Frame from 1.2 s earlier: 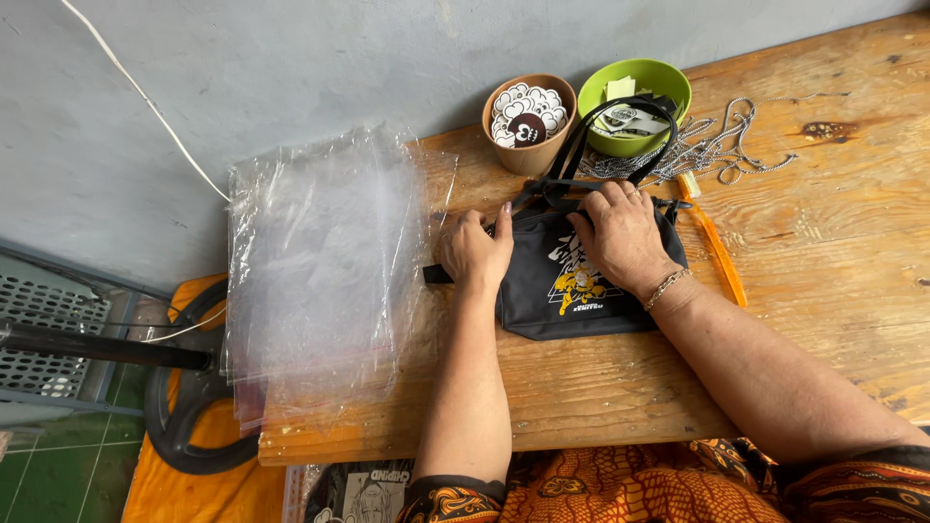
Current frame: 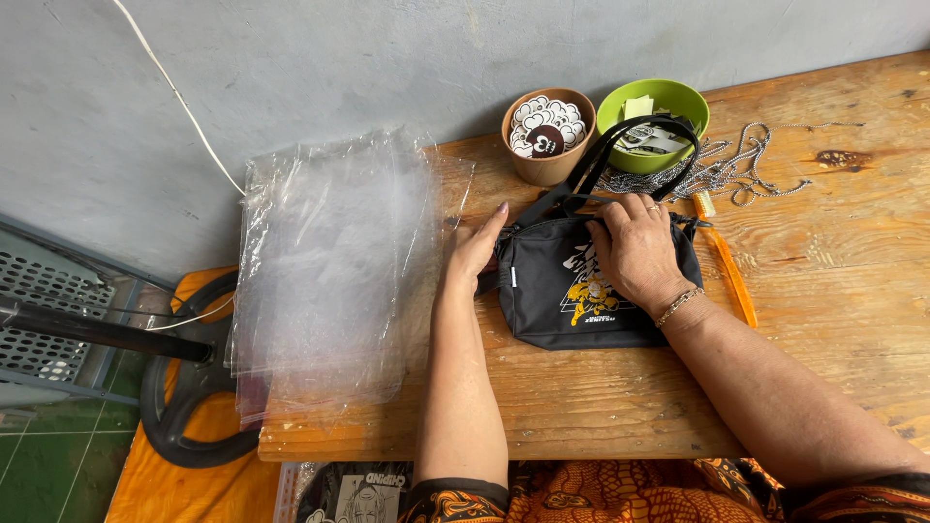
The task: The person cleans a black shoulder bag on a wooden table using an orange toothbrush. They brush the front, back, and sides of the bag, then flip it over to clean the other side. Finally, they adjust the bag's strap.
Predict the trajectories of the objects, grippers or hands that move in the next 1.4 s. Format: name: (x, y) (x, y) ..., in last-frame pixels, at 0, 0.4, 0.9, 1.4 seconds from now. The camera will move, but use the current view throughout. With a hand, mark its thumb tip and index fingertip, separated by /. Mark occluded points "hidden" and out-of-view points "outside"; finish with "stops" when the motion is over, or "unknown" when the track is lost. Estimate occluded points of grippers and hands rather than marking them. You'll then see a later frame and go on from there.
left hand: (515, 207)/(502, 217) (508, 226)/(513, 215) (517, 231)/(517, 229) (506, 235)/(508, 225)
right hand: (588, 223)/(603, 217) (588, 224)/(587, 217) (571, 236)/(574, 225) (564, 253)/(581, 239)

